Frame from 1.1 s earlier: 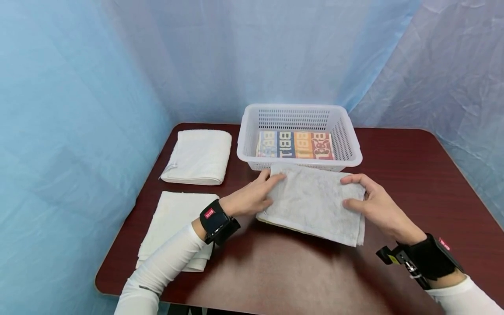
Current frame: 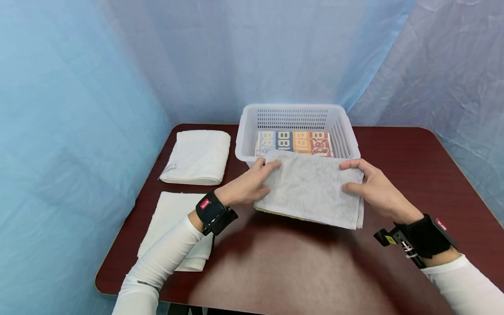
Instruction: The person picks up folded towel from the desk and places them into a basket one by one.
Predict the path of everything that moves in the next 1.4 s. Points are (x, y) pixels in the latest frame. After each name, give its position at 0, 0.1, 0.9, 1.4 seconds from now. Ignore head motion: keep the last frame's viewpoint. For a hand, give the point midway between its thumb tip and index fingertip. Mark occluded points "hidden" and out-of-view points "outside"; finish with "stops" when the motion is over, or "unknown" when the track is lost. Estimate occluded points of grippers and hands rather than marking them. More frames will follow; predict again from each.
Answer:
folded gray towel: (310, 189) (310, 188) (306, 172) (304, 163)
left hand: (276, 174) (276, 174) (274, 161) (273, 152)
right hand: (343, 178) (342, 176) (337, 162) (335, 154)

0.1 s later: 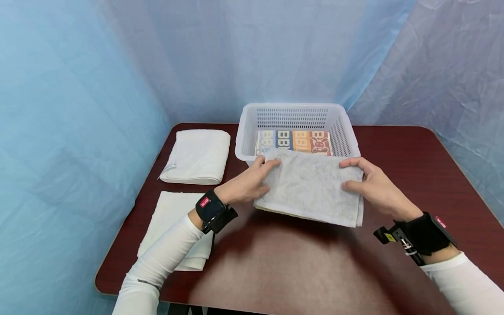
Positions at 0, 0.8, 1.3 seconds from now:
folded gray towel: (310, 187) (306, 172) (304, 162)
left hand: (276, 173) (273, 160) (273, 151)
right hand: (342, 176) (337, 162) (335, 153)

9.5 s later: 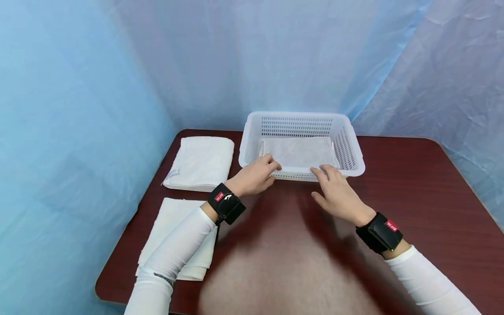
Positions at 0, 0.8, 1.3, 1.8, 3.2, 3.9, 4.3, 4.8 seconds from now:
left hand: (279, 173) (275, 182) (273, 185) (265, 187) (245, 192) (237, 194) (232, 197) (225, 200)

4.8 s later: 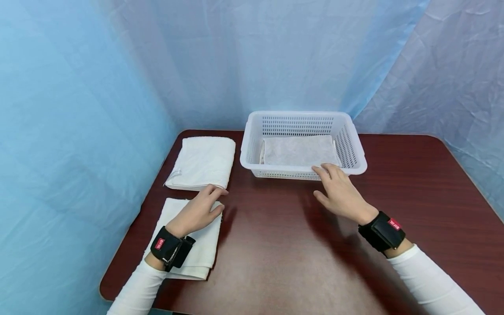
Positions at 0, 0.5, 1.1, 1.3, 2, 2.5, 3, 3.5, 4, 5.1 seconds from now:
left hand: (227, 200) (223, 203) (218, 206) (216, 207) (208, 208) (202, 211) (196, 210) (188, 210) (182, 210) (182, 211)

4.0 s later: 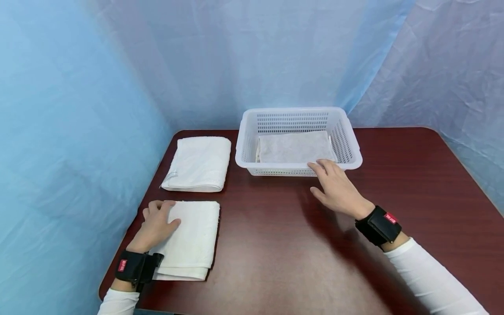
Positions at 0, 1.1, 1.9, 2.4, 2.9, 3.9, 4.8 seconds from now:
folded white towel: (182, 240) (182, 240) (182, 240) (183, 240) (186, 240) (198, 240) (213, 240)
left hand: (179, 212) (179, 212) (178, 213) (180, 212) (182, 212) (194, 211) (208, 210)

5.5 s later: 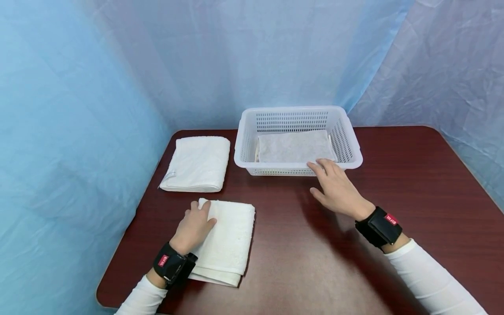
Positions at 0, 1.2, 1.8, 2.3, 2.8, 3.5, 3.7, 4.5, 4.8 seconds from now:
folded white towel: (218, 242) (229, 241) (236, 240) (243, 242) (247, 242) (252, 243) (254, 243) (258, 243) (261, 244)
left hand: (213, 211) (226, 208) (232, 207) (239, 208) (244, 208) (248, 208) (251, 208) (254, 209) (257, 209)

